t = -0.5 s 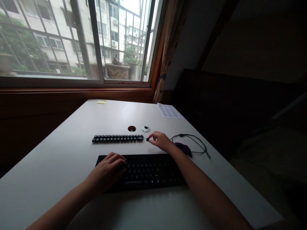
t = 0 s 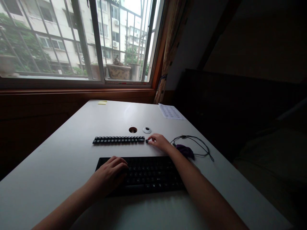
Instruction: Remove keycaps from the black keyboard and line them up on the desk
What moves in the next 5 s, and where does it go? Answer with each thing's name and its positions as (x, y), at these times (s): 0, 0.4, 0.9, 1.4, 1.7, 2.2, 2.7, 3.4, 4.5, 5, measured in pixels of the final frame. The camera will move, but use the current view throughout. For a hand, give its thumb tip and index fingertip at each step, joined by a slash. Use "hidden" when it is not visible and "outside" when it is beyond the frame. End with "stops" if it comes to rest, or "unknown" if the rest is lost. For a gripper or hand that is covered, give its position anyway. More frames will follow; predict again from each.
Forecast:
wire keycap puller: hidden hidden hidden hidden hidden hidden hidden (179, 153) (179, 156) (171, 158)
right hand: (149, 143)/(148, 140) (149, 142)/(147, 139) (148, 141)/(146, 139) (147, 143)/(141, 139) (147, 144)/(140, 140) (147, 143)/(140, 140) (149, 140)/(146, 138) (176, 142)/(179, 153) (176, 149)/(176, 157) (171, 149)/(171, 158)

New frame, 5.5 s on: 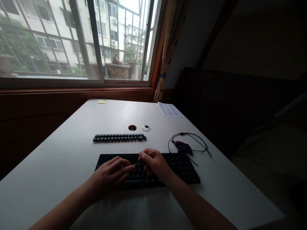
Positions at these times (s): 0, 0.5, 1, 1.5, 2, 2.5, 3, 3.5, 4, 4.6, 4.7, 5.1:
black keycap: hidden hidden hidden hidden hidden (130, 165) (148, 145) (150, 139) (148, 137) stops
wire keycap puller: (142, 160) (139, 164) (140, 164) (151, 161) (143, 173) (144, 174) (160, 145) hidden hidden hidden hidden hidden
left hand: (127, 174)/(136, 169) (131, 178)/(131, 180) (127, 177)/(131, 177) (123, 167)/(127, 161) (123, 169)/(127, 158) (126, 171)/(127, 158) (123, 165)/(128, 160) (125, 171)/(131, 167) stops
right hand: (141, 152)/(140, 160) (136, 161)/(137, 168) (137, 161)/(138, 168) (150, 155)/(147, 163) (134, 171)/(132, 168) (133, 171)/(130, 164) (150, 146)/(149, 144) (152, 140)/(151, 138) (150, 138)/(149, 136) (149, 138)/(148, 137) stops

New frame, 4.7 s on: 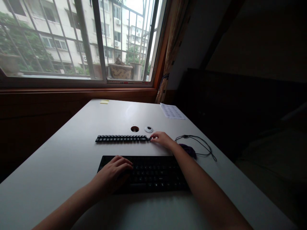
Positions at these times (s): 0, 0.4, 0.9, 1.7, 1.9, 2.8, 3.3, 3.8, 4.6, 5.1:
wire keycap puller: hidden hidden hidden hidden hidden (186, 151) (181, 154) (184, 154) (144, 162) (145, 165)
left hand: (128, 174)/(133, 171) (128, 174)/(134, 170) (128, 174)/(133, 171) (128, 174)/(133, 170) (128, 174)/(133, 171) (128, 173)/(134, 171) (127, 174)/(134, 171) (127, 173)/(133, 171) (130, 173)/(131, 164) (130, 170)/(130, 164)
right hand: (152, 140)/(150, 138) (150, 141)/(148, 137) (149, 140)/(148, 138) (152, 140)/(151, 138) (152, 140)/(150, 139) (186, 141)/(185, 152) (177, 149)/(181, 159) (184, 147)/(185, 157) (146, 155)/(152, 168) (144, 160)/(149, 172)

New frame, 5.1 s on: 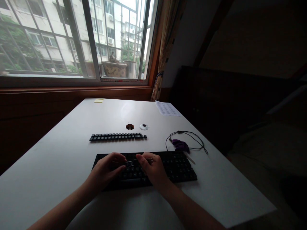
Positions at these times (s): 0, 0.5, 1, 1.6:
wire keycap puller: (139, 160) (136, 167) (135, 168) (133, 173)
left hand: (125, 166)/(125, 161) (124, 164)/(123, 162) (123, 160)/(122, 161) (120, 161)/(118, 160)
right hand: (138, 156)/(143, 168) (135, 166)/(141, 174) (135, 168)/(141, 176) (131, 177)/(137, 183)

